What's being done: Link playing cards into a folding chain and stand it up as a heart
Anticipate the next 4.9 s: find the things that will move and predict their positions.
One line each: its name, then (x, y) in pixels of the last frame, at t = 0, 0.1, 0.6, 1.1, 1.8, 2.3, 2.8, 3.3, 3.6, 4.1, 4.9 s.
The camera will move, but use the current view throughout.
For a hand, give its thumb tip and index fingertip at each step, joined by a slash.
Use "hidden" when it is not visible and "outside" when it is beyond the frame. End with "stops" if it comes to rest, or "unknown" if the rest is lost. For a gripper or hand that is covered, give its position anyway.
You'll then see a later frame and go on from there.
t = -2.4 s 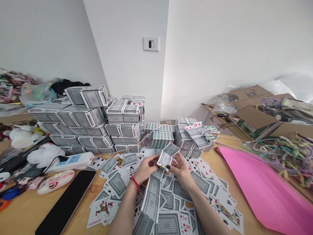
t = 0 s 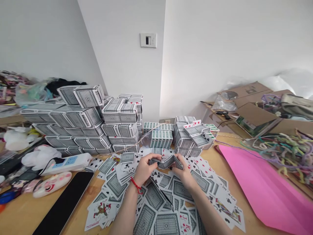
chain of linked playing cards: (157, 164) (157, 165) (156, 168) (155, 168) (155, 168) (153, 166) (152, 170) (152, 170) (159, 174) stops
gray-backed playing card: hidden hidden hidden hidden hidden hidden hidden hidden hidden (174, 156) (182, 163)
left hand: (156, 164)/(162, 158) (156, 164)/(161, 157) (153, 162)/(159, 157) (147, 164)/(154, 156) (149, 166)/(155, 158) (134, 159)/(138, 156) (132, 164)/(127, 155) (134, 157)/(136, 152) (165, 167)/(167, 164) (160, 162)/(161, 165) (159, 163)/(162, 161)
right hand: (174, 168)/(172, 161) (174, 168)/(173, 163) (172, 172)/(169, 157) (173, 173)/(170, 159) (172, 169)/(172, 153) (184, 158)/(174, 156) (189, 158)/(180, 159) (181, 155)/(178, 162) (175, 172)/(172, 168) (179, 156)/(175, 149) (181, 166)/(180, 168)

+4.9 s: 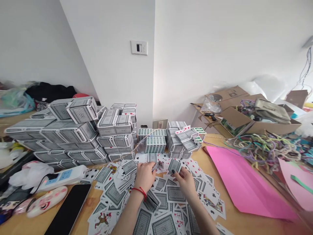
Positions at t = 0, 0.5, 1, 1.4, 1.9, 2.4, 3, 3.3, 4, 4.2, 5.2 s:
gray-backed playing card: (175, 167) (173, 167) (171, 171) (174, 171) (172, 172) (169, 170) (167, 169) (168, 168) (168, 172) (167, 173) (164, 173)
right hand: (174, 170)/(173, 172) (172, 171)/(172, 169) (171, 175)/(172, 172) (173, 173)/(173, 171) (173, 174)/(171, 170) (171, 174)/(168, 169) (171, 175)/(168, 168) (171, 174)/(168, 167) (168, 175)/(162, 166) (166, 175)/(162, 169) (164, 181)/(161, 164)

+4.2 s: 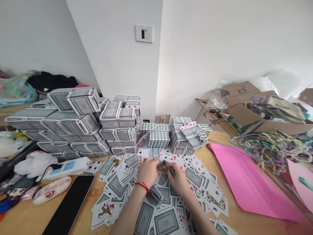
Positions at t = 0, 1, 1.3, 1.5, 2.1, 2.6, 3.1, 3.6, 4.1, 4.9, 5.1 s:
chain of linked playing cards: (158, 174) (158, 172) (155, 168) (151, 169) (151, 170) (155, 175) (154, 176) (152, 173) (151, 173) (156, 181) (156, 179)
gray-backed playing card: (175, 189) (175, 189) (175, 189) (175, 189) hidden hidden hidden hidden (179, 192) (186, 187) (184, 184)
left hand: (155, 167)/(160, 168) (157, 167)/(162, 166) (153, 156)/(156, 156) (138, 149)/(144, 152) (143, 158)/(148, 154) (165, 165)/(168, 168) (165, 166)/(170, 162) (135, 169)/(140, 165) (128, 185)/(132, 180) (163, 170)/(173, 166) (169, 169)/(178, 167)
right hand: (170, 170)/(166, 164) (167, 176)/(164, 160) (172, 163)/(167, 156) (167, 161)/(163, 159) (169, 172)/(166, 161) (173, 172)/(169, 171) (171, 170)/(170, 170) (173, 173)/(171, 178) (182, 194)/(180, 185) (190, 188)/(187, 185) (190, 188)/(186, 183)

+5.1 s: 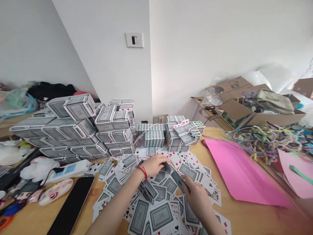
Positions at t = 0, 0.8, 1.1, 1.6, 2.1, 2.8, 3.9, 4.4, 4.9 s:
gray-backed playing card: (177, 178) (173, 175) (173, 173) (172, 174) (169, 172) stops
left hand: (163, 166)/(172, 163) (161, 162)/(169, 164) (161, 162)/(169, 164) (160, 162)/(170, 164) (161, 164)/(170, 165) (163, 164)/(169, 166) (165, 167)/(170, 167) (166, 166)/(168, 169) (165, 168)/(171, 168)
right hand: (183, 182)/(180, 178) (182, 181)/(177, 177) (182, 180)/(177, 179) (180, 180)/(174, 177) (174, 175)/(170, 176) (174, 183)/(168, 184) (169, 170)/(170, 174) (168, 173)/(169, 176) (167, 173)/(169, 171)

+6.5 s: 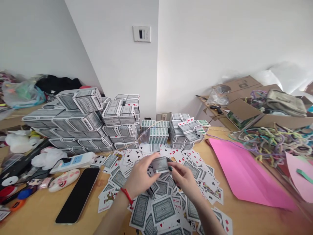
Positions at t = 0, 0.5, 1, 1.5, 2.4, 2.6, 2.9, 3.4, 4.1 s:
chain of linked playing cards: (153, 187) (154, 176) (153, 171) (151, 169) (152, 174) stops
gray-backed playing card: (160, 164) (190, 169) (178, 174) (177, 174) (178, 175) (177, 175) (178, 175) (178, 174) (177, 170)
left hand: (157, 173)/(159, 155) (172, 166)/(182, 162) (172, 159)/(175, 162) (170, 157)/(177, 159) (174, 162)/(178, 167) (174, 162)/(178, 166) stops
right hand: (171, 168)/(169, 169) (191, 171)/(192, 171) (182, 178)/(181, 182) (180, 176)/(180, 179) (178, 183)/(180, 191) (177, 183)/(179, 192) (176, 182)/(177, 190) (177, 180)/(177, 187) (178, 175)/(177, 180)

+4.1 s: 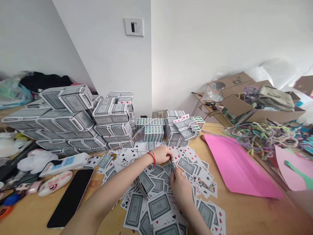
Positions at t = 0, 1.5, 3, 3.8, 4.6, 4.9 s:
gray-backed playing card: (173, 167) (168, 166) hidden (176, 173) (173, 170) (172, 169)
right hand: (173, 172)/(173, 177) (170, 174)/(168, 174) (190, 167)/(186, 168) (179, 176)/(178, 181) (174, 177)/(173, 181) (173, 175)/(173, 179)

